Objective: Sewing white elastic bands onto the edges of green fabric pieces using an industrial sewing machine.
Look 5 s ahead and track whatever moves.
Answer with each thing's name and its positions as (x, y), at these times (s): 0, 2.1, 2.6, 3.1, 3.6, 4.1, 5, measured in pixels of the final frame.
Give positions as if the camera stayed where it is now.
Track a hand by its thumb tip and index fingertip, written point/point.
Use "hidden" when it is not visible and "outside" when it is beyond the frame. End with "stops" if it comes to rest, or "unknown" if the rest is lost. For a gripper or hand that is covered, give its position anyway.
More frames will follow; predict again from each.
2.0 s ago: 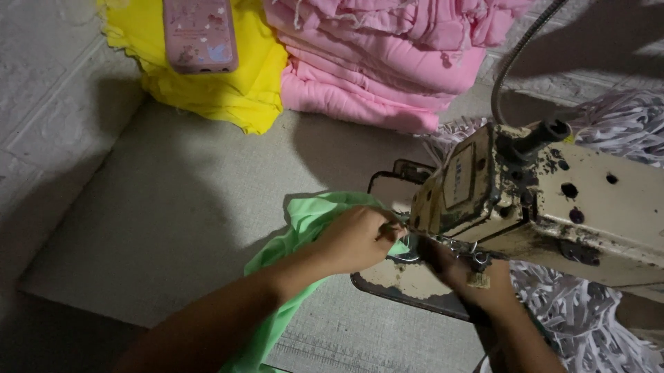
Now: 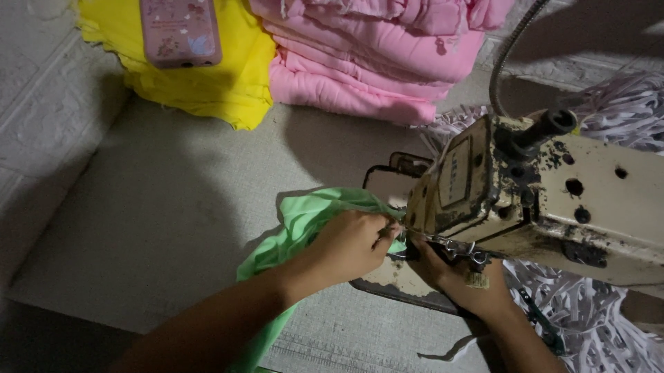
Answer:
right hand: (463, 228)/(425, 224) (416, 248)/(418, 229) (421, 244)/(425, 218) (414, 250)/(421, 221) (416, 244)/(422, 227) (416, 242)/(417, 228) (441, 235)/(425, 214)

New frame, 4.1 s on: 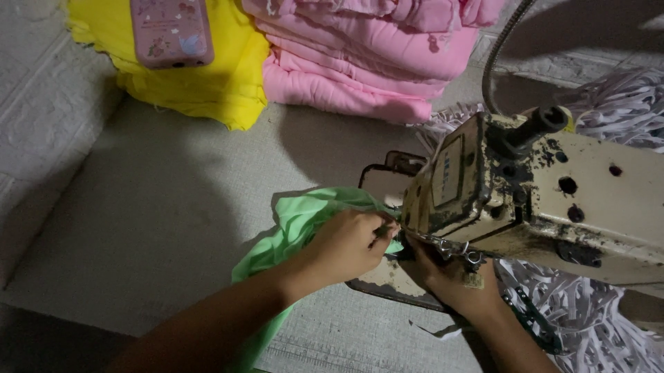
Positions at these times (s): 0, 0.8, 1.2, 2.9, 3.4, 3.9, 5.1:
left hand: (393, 236)/(390, 241) (395, 235)/(385, 248) (395, 233)/(381, 250) (372, 235)/(370, 254) (379, 252)/(387, 241) (395, 271)/(401, 267) (393, 247)/(363, 268)
right hand: (414, 243)/(414, 228) (439, 234)/(422, 213) (414, 238)/(412, 215) unknown

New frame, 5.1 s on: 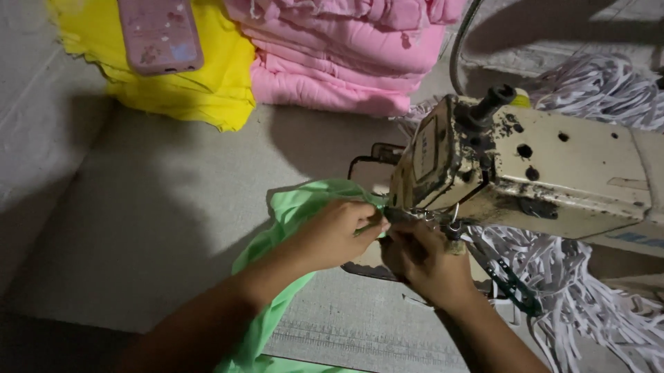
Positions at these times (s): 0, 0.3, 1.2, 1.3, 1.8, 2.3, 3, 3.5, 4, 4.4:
left hand: (386, 221)/(361, 242) (383, 212)/(361, 240) (380, 208)/(371, 227) (380, 202)/(363, 231) unknown
right hand: (400, 247)/(398, 226) (409, 239)/(408, 230) (401, 226)/(404, 225) (393, 217)/(406, 227) (406, 222)/(405, 223) (404, 225)/(408, 223) (403, 229)/(406, 217) (400, 232)/(407, 231) (410, 241)/(403, 222) (410, 242)/(407, 222)

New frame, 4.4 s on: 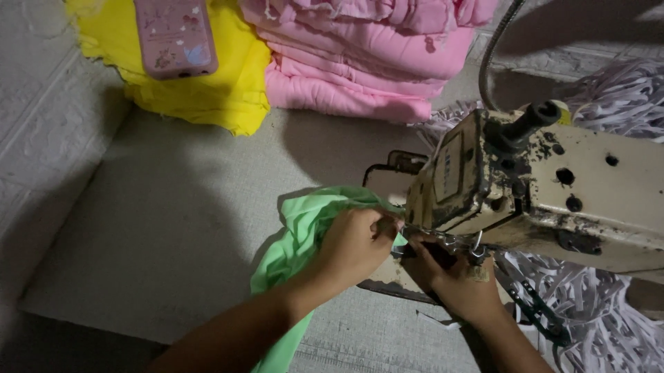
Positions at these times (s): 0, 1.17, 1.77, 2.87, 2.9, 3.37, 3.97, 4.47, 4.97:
left hand: (399, 226)/(402, 231) (402, 227)/(399, 235) (401, 229)/(400, 232) (403, 230)/(394, 241) (402, 229)/(393, 242) (401, 230)/(396, 237) (400, 238)/(371, 257) (401, 239)/(373, 260) (399, 231)/(382, 250)
right hand: (424, 257)/(423, 235) (417, 250)/(419, 238) (439, 253)/(416, 237) (441, 250)/(417, 231) (433, 248)/(416, 228) (455, 253)/(417, 238) (410, 252)/(408, 235) (416, 258)/(412, 236) (419, 243)/(418, 240)

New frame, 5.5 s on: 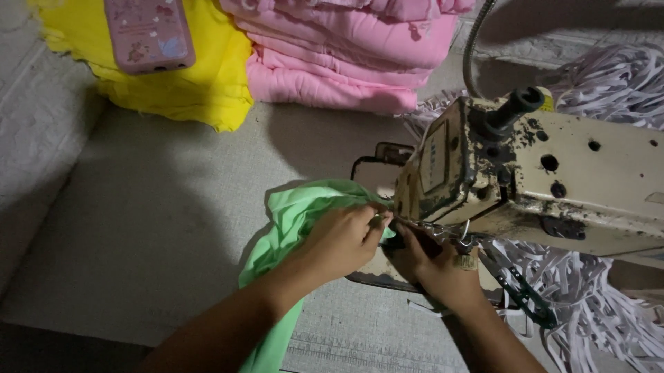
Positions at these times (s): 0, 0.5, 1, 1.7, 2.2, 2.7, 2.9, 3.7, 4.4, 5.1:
light green fabric piece: (282, 245) (282, 245) (282, 245) (282, 245) (282, 245) (282, 245) (282, 245) (282, 245) (301, 280) (283, 283)
left hand: (386, 225)/(375, 235) (387, 224)/(383, 226) (388, 225)/(379, 234) (388, 226)/(375, 236) (388, 226)/(377, 234) (388, 227)/(370, 239) (389, 234)/(372, 235) (393, 321)/(373, 325) (388, 164)/(397, 185) (360, 227)/(344, 219)
right hand: (415, 253)/(405, 223) (433, 250)/(408, 226) (437, 265)/(408, 239) (426, 262)/(411, 233) (435, 242)/(409, 230) (402, 234)/(398, 220) (419, 239)/(409, 216) (417, 261)/(400, 232) (383, 280)/(378, 241) (402, 303)/(393, 257)

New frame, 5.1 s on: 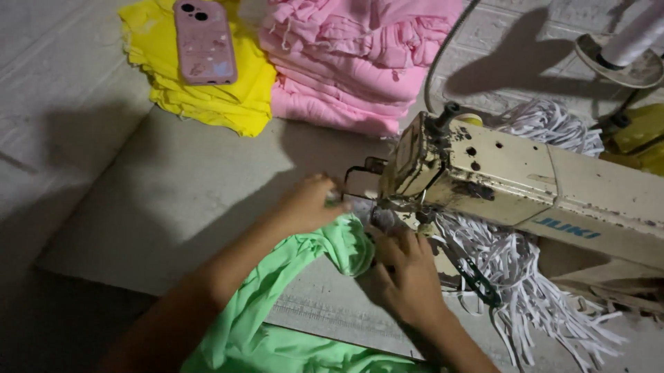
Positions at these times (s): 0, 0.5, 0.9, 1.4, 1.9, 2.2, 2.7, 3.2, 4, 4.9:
light green fabric piece: (280, 265) (296, 264) (305, 258) (304, 260) (300, 256) (297, 259) (275, 236) (286, 255) (285, 264) (285, 261)
left hand: (350, 207)/(338, 202) (358, 201)/(363, 203) (376, 185)/(369, 183) (362, 196)/(374, 191) (287, 288)/(287, 247) (227, 304)/(233, 267) (353, 276)/(342, 274) outside/(353, 363) outside/(350, 335) outside
right hand: (378, 266)/(374, 231) (367, 270)/(369, 248) (368, 266)/(374, 240) (367, 265)/(373, 243) (379, 269)/(369, 254) (361, 294)/(356, 287) outside outside outside/(356, 360) outside/(358, 365)

